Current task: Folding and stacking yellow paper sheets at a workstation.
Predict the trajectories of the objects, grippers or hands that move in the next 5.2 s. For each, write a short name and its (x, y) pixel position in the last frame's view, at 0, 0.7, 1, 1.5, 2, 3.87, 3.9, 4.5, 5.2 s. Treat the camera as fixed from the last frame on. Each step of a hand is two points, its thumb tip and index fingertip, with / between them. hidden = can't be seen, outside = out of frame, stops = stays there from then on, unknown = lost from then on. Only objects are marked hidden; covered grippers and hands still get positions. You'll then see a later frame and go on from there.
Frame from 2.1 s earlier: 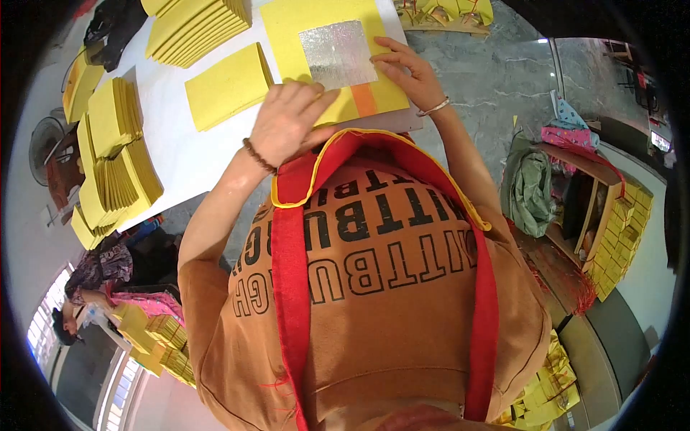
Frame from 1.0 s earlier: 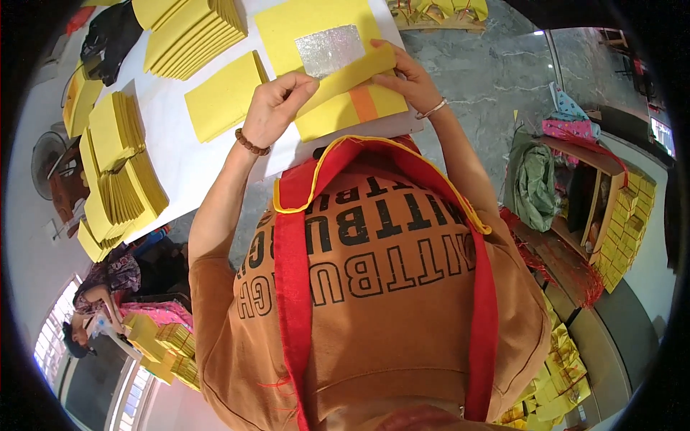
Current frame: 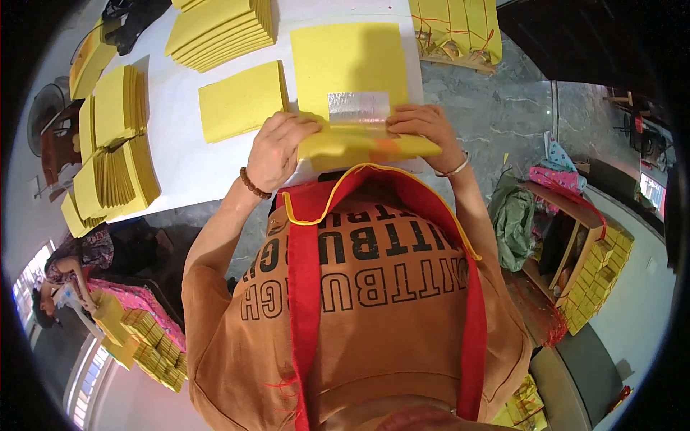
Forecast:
yellow paper sheets with silver foil: (356, 102) (353, 86) (352, 84) (353, 84) (353, 85) (251, 98) (252, 97) (239, 97) (239, 97)
left hand: (309, 137)/(321, 125) (309, 97)/(298, 115) (310, 94)/(301, 93) (359, 100)/(365, 66) (352, 97)/(361, 63) (264, 128)/(261, 91) (267, 128)/(261, 90) (313, 136)/(318, 107) (353, 145)/(351, 141)
right hand: (403, 141)/(394, 129) (390, 98)/(397, 72) (389, 96)/(396, 73) (389, 94)/(397, 72) (363, 151)/(361, 117) (434, 102)/(425, 88) (432, 102)/(425, 88) (393, 118)/(390, 111) (419, 105)/(396, 108)

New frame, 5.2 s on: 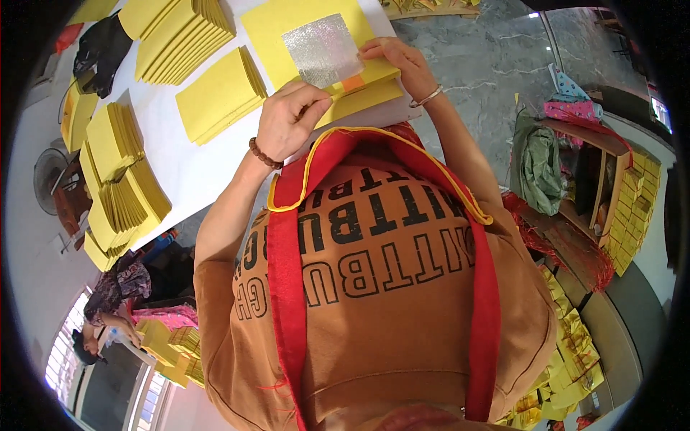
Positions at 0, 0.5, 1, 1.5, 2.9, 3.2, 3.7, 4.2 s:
yellow paper sheets with silver foil: (319, 50) (316, 51) (317, 47) (318, 62) (305, 52) (305, 55) (301, 54) (310, 52)
left hand: (327, 104)/(325, 102) (318, 103)/(319, 101) (313, 95)/(313, 85) (275, 116)/(295, 91) (323, 70)/(315, 30) (335, 80)/(323, 35) (290, 66)/(280, 34) (323, 91)/(310, 45)
right hand: (385, 47)/(365, 58) (391, 43)/(364, 60) (367, 68)/(362, 55) (375, 75)/(361, 65) (349, 58)/(350, 31) (351, 62)/(354, 27) (319, 81)/(308, 46) (330, 76)/(319, 39)

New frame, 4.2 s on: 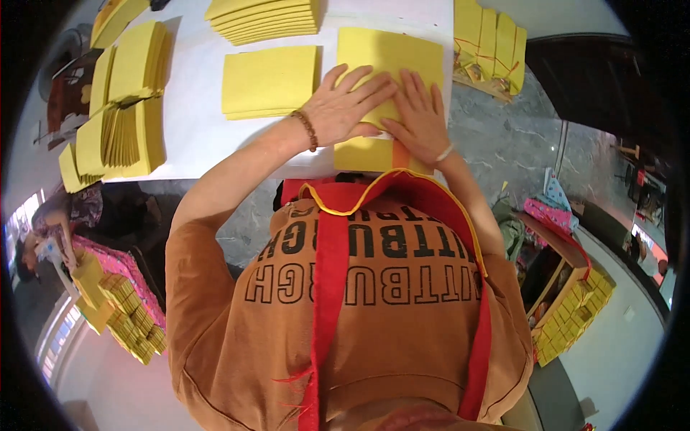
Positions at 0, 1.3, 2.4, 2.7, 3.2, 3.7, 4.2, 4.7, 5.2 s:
yellow paper sheets with silver foil: (388, 95) (275, 80) (268, 74) stops
yellow paper sheets with silver foil: hidden (390, 98) (384, 93) (384, 92) (383, 92) (384, 93) (387, 95) (390, 82) (378, 77)
left hand: (375, 131)/(389, 86) (265, 113)/(278, 77) (375, 154)/(379, 146) (373, 143)/(372, 141) (371, 138)/(368, 140) (373, 129)/(371, 127) (338, 119)/(362, 110) (353, 79)/(334, 90) (342, 68)/(329, 81)
right hand: (385, 119)/(395, 82) (446, 114)/(445, 98) (433, 120)/(425, 108) (434, 117)/(425, 106) (436, 116)/(427, 104) (418, 132)/(422, 116) (427, 133)/(424, 121) (426, 98)/(435, 77) (418, 84)/(427, 67)

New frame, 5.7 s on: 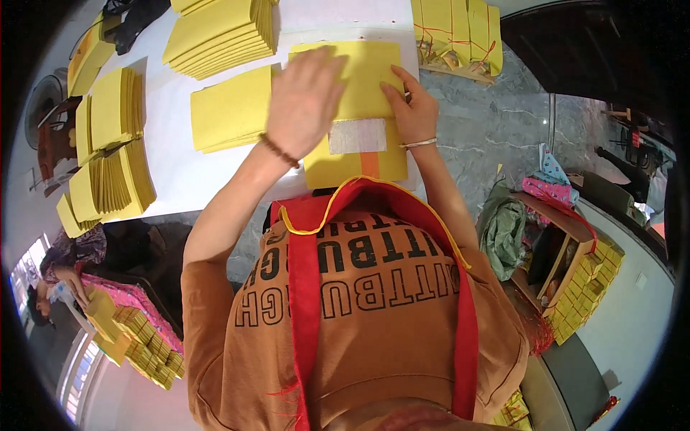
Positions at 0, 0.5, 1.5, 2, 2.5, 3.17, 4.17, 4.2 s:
yellow paper sheets with silver foil: (350, 86) (347, 89) (348, 88) (228, 108) (240, 104) (237, 102) stops
left hand: (342, 86)/(341, 54) (351, 102)/(356, 67) (361, 107)/(369, 76) (231, 119)/(239, 92) (243, 139)/(259, 101) (250, 127)/(252, 103) (347, 152)/(348, 146) (346, 150)/(346, 145)
right hand: (385, 88)/(395, 70) (347, 160)/(344, 113) (414, 113)/(396, 91) (436, 98)/(420, 83) (282, 135)/(276, 114) (326, 120)/(316, 100) (412, 123)/(392, 124) (413, 121)/(392, 125)

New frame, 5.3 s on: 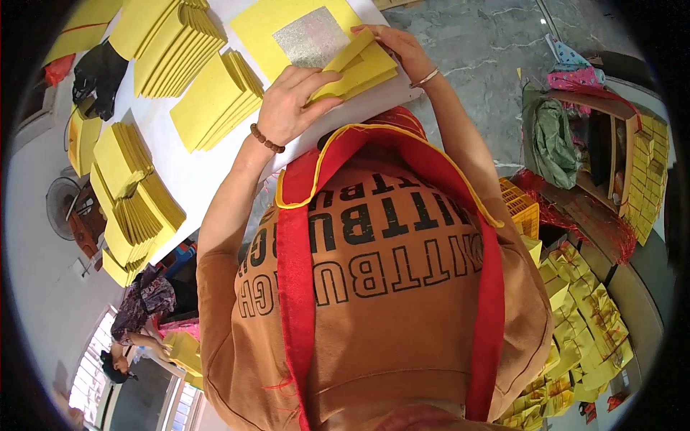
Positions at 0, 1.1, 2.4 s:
left hand: (336, 101)/(336, 75) (319, 83)/(322, 80) (345, 110)/(344, 78)
right hand: (379, 32)/(356, 31) (375, 57)/(357, 30) (371, 49)/(357, 30)

